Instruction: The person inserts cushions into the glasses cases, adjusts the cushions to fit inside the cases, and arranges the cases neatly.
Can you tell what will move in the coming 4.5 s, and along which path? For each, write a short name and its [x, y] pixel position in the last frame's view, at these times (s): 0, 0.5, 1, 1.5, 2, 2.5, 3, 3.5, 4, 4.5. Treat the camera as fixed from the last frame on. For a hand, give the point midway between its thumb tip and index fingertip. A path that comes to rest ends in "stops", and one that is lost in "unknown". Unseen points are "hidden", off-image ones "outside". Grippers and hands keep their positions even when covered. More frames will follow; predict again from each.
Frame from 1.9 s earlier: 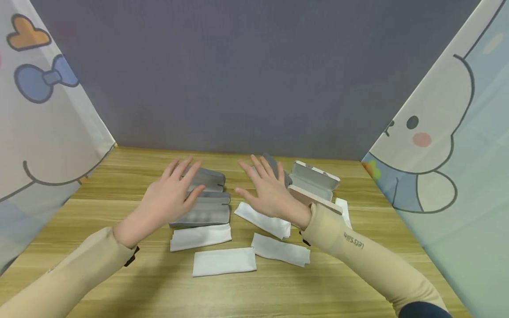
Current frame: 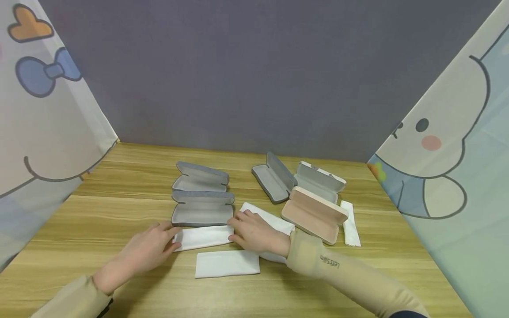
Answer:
folded white cloth: [204, 237] [203, 237] [203, 236] [205, 239] [206, 236] [207, 225] [205, 212] stops
left hand: [176, 244] [174, 246] [175, 248] [173, 252] [173, 248] [172, 237] [172, 222] stops
right hand: [225, 236] [225, 239] [227, 242] [227, 242] [230, 238] [232, 228] [230, 217] [227, 213] [224, 215] [223, 216]

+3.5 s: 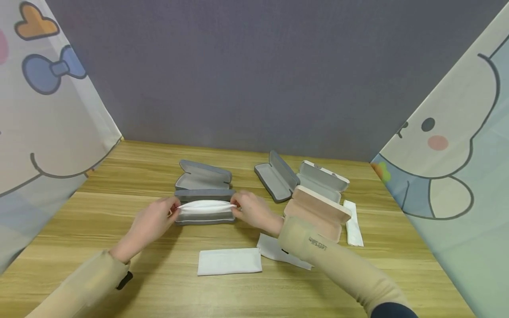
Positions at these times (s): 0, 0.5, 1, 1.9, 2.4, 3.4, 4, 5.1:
left hand: [173, 213] [174, 216] [174, 216] [171, 216] [172, 202] [172, 199] [173, 199] [175, 203]
right hand: [229, 211] [226, 213] [226, 214] [229, 211] [230, 202] [230, 197] [232, 198] [230, 202]

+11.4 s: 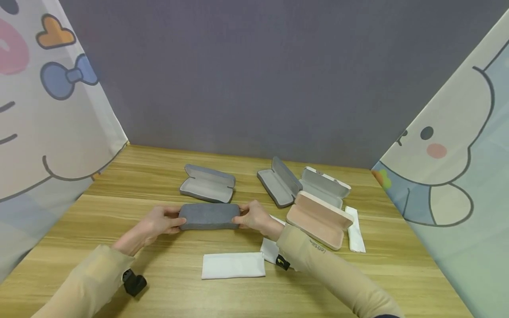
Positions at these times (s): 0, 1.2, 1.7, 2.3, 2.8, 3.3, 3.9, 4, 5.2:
blue-gray glasses case: [209, 216] [190, 225] stops
folded white cloth: [234, 266] [234, 266] [234, 266] [234, 266] [234, 266] [232, 265] [233, 265] [233, 265] [238, 247]
left hand: [179, 218] [155, 226] [187, 205] [215, 243] [208, 266] [205, 271] [203, 276] [205, 275] [211, 252]
right hand: [231, 218] [215, 223] [232, 211] [254, 239] [257, 263] [255, 268] [256, 272] [256, 272] [265, 253]

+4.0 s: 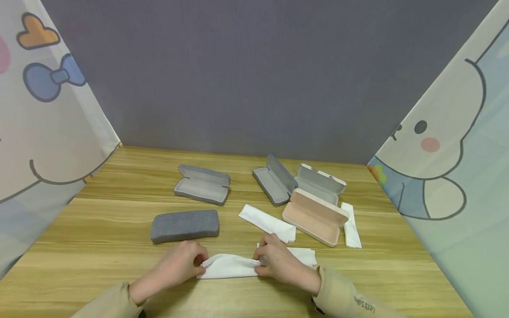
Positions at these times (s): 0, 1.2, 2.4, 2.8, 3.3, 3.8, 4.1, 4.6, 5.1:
folded white cloth: [229, 266] [233, 247] [227, 211] [221, 196] [213, 183] [204, 177] [201, 176] [201, 183] [199, 187]
left hand: [200, 277] [206, 254] [200, 211] [193, 195] [188, 180] [180, 169] [178, 167] [179, 175] [176, 182]
right hand: [252, 272] [260, 253] [250, 219] [244, 205] [234, 189] [222, 185] [216, 186] [215, 191] [212, 195]

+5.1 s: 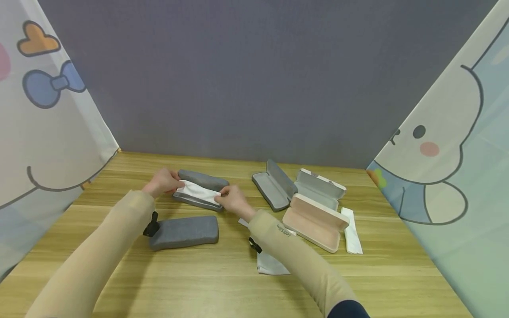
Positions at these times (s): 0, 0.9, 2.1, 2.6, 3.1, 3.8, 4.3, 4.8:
left hand: [176, 188] [172, 191] [179, 176] [176, 172] [175, 175] stops
right hand: [212, 200] [215, 202] [221, 190] [224, 188] [223, 189] [223, 191] stops

